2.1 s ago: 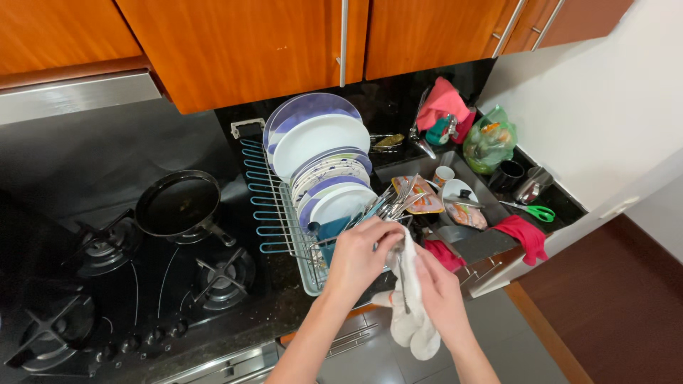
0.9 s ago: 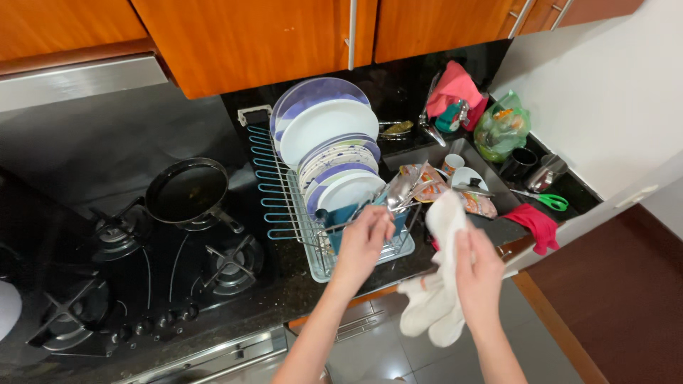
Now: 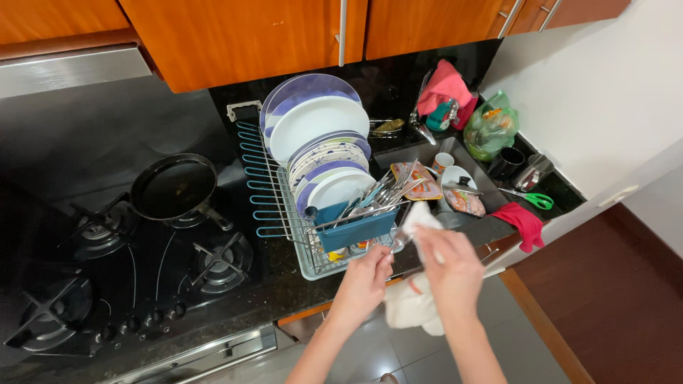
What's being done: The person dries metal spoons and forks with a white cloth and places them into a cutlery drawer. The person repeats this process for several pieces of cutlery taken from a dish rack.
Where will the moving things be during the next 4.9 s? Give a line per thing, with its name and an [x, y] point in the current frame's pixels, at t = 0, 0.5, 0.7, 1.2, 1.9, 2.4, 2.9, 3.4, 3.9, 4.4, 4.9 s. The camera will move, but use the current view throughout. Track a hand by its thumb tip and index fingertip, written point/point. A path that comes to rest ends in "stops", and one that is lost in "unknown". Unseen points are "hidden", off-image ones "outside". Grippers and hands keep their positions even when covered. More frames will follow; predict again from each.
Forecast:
white cloth: [414, 293] [413, 290] [418, 289] [407, 250] [399, 243] [409, 295] [439, 274] [422, 290] [414, 309] [442, 300] [489, 310]
metal spoon: [397, 245] [403, 253] [406, 250] [392, 256] [382, 252] [397, 257] [403, 235] [410, 273] [440, 234] [435, 272] [388, 289]
left hand: [386, 260]/[390, 263] [398, 267]/[398, 266] [383, 270]/[393, 254] [386, 260]/[393, 272] [382, 262]/[386, 275] [391, 265]/[390, 277] [385, 265]/[393, 272] [399, 284]/[400, 286] [402, 280]/[394, 289] [423, 295]/[421, 298] [364, 305]/[366, 308]
right hand: [423, 239]/[416, 230] [423, 245]/[424, 235] [427, 242]/[428, 243] [412, 251]/[407, 230] [401, 251]/[393, 237] [414, 243]/[411, 230] [452, 236]/[442, 231] [441, 244]/[430, 245] [415, 259]/[408, 259] [453, 252]/[445, 250] [504, 267]/[504, 266]

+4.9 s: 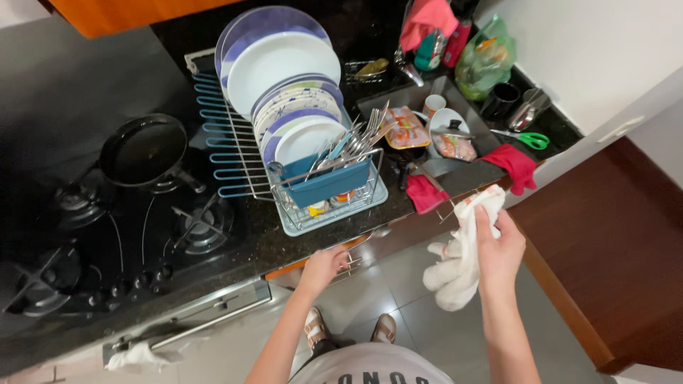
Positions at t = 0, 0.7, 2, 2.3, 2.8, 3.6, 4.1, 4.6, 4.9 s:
white cloth: [462, 254] [464, 275] [391, 304] [398, 314] [409, 334] [412, 338] [412, 333] [394, 300] [379, 275]
metal spoon: [368, 239] [354, 261] [354, 318] [360, 314] [325, 283] hidden hidden hidden hidden
wood-fronted cutlery drawer: [322, 259] [326, 257] [348, 297] [351, 303] [355, 321] [358, 326] [358, 324] [351, 299] [344, 286]
left hand: [345, 256]/[348, 259] [334, 271]/[334, 274] [347, 343]/[357, 346] [356, 344]/[363, 341] [333, 297]/[335, 295] [325, 266]/[327, 268] [327, 275]/[328, 260] [349, 324]/[351, 319] [336, 327]/[340, 333]
right hand: [478, 210]/[480, 210] [465, 240]/[466, 244] [388, 307]/[393, 284] [398, 323]/[409, 304] [409, 345]/[420, 343] [411, 351]/[425, 344] [411, 347]/[423, 343] [393, 310]/[405, 308] [380, 284]/[390, 276]

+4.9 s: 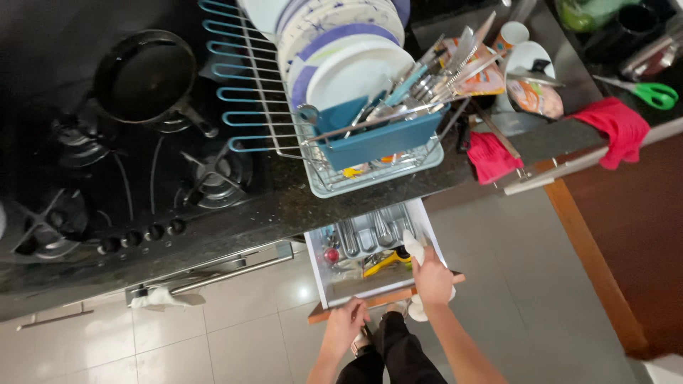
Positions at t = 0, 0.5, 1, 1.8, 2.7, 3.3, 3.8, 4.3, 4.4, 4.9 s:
white cloth: [414, 251] [436, 278] [492, 250] [512, 232] [433, 209] [444, 221] [460, 228] [413, 252] [413, 256] [429, 295]
blue-handled knife: [403, 85] [403, 85] [403, 85] [403, 85] [403, 85] [415, 85] [377, 51] [422, 143] stops
wood-fronted cutlery drawer: [374, 258] [366, 238] [363, 228] stops
left hand: [363, 306]/[367, 312] [353, 271]/[351, 261] [372, 246]/[380, 233] [366, 167]/[383, 150] [347, 123]/[356, 108] [407, 108]/[413, 85] [382, 16]/[392, 3] [417, 145]/[418, 141] [413, 136]/[415, 136] [408, 169]/[416, 169]
right hand: [415, 261]/[428, 254] [461, 258]/[460, 264] [519, 237]/[511, 227] [558, 211]/[540, 214] [461, 176]/[455, 184] [480, 187]/[478, 183] [498, 202]/[495, 191] [421, 211]/[422, 207] [417, 215]/[415, 206] [433, 239]/[431, 206]

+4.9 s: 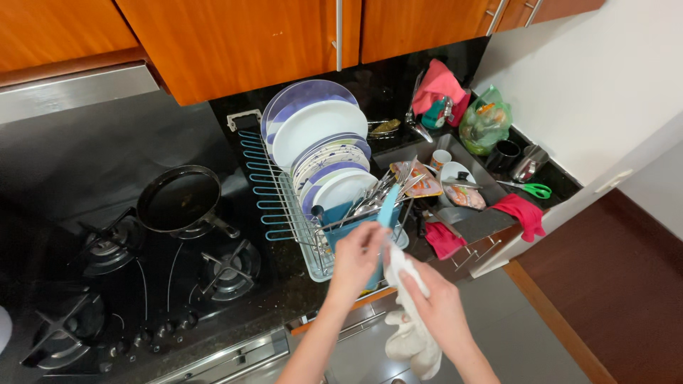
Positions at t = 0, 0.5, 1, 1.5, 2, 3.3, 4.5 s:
white cloth: [410, 318] [415, 260] [403, 295] [406, 309] [418, 298] [389, 321] [423, 348]
blue-handled knife: [386, 217] [396, 262] [395, 249] [400, 265] [405, 263] [386, 292] [354, 316]
left hand: [383, 232]/[387, 232] [390, 271]/[391, 280] [382, 270]/[383, 282] [397, 277]/[395, 285] [395, 279]/[397, 284] [373, 303]/[368, 307] [333, 324]/[338, 322]
right hand: [405, 276]/[401, 257] [414, 264]/[410, 250] [402, 272]/[399, 266] [416, 264]/[411, 269] [423, 267]/[427, 252] [411, 279]/[406, 275] [436, 314]/[436, 312]

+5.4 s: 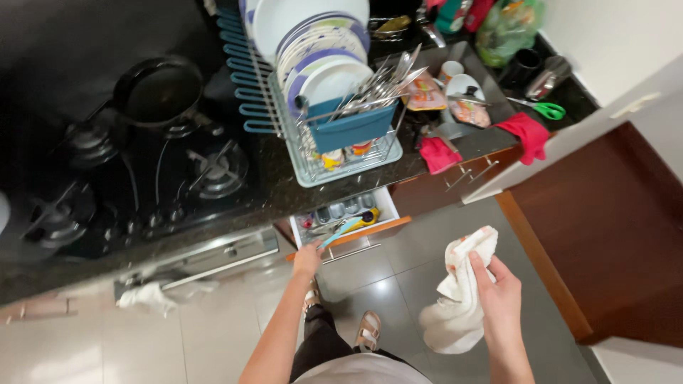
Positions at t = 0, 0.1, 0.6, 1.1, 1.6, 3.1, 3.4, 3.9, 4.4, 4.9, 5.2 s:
white cloth: [459, 293] [457, 293] [405, 272] [391, 281] [387, 271] [382, 249] [381, 260] [385, 230] [410, 198] [443, 155] [444, 148]
blue-handled knife: [340, 231] [339, 236] [339, 261] [316, 240] [311, 231] hidden hidden hidden hidden hidden hidden
wood-fronted cutlery drawer: [346, 224] [349, 228] [353, 242] [360, 254] [361, 256] [346, 227] [343, 219] [347, 199] stops
left hand: [322, 248]/[323, 242] [322, 254]/[323, 249] [328, 286]/[329, 286] [335, 276]/[322, 263] [316, 257]/[314, 241] [324, 265]/[331, 256] [324, 248]/[328, 239] [334, 199]/[347, 198] [355, 118]/[362, 100] [374, 80]/[375, 78] [367, 71]/[367, 81]
right hand: [472, 254]/[461, 257] [467, 251]/[458, 250] [405, 240]/[410, 241] [387, 273]/[392, 269] [387, 276]/[390, 271] [388, 231]/[394, 232] [392, 235]/[392, 231] [398, 211]/[395, 210] [420, 173]/[416, 173] [456, 123]/[449, 126] [463, 107]/[448, 118]

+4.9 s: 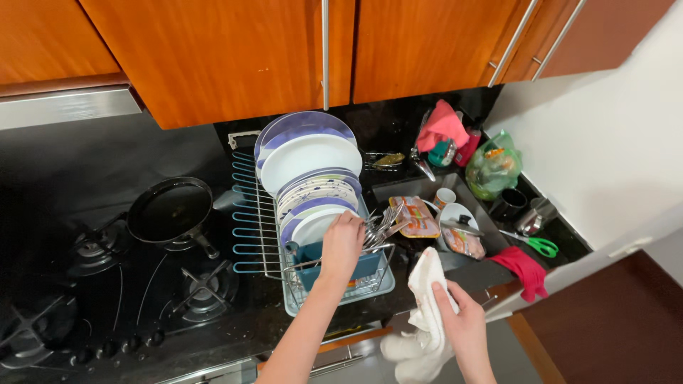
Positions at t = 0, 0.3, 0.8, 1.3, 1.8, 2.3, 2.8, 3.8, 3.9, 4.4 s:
white cloth: [425, 318] [426, 309] [419, 271] [361, 332] [345, 336] [356, 326] [354, 331] [365, 323] [356, 326] [351, 332]
metal table knife: hidden [355, 229] [332, 186] [346, 238] [308, 242] [331, 244] [357, 271] [342, 293] [337, 299] [337, 301]
left hand: [360, 229]/[362, 226] [353, 222]/[353, 230] [328, 166]/[327, 164] [344, 233]/[344, 235] [302, 234]/[310, 233] [311, 286]/[317, 291] [330, 312]/[331, 325] [329, 317]/[333, 324] [327, 316]/[331, 324] [329, 317]/[335, 317]
right hand: [436, 286]/[430, 285] [442, 270]/[429, 276] [450, 234]/[441, 227] [349, 291]/[354, 295] [330, 303]/[334, 304] [372, 278]/[369, 270] [351, 289]/[347, 286] [366, 270]/[369, 258] [353, 284]/[352, 269] [353, 285]/[350, 284]

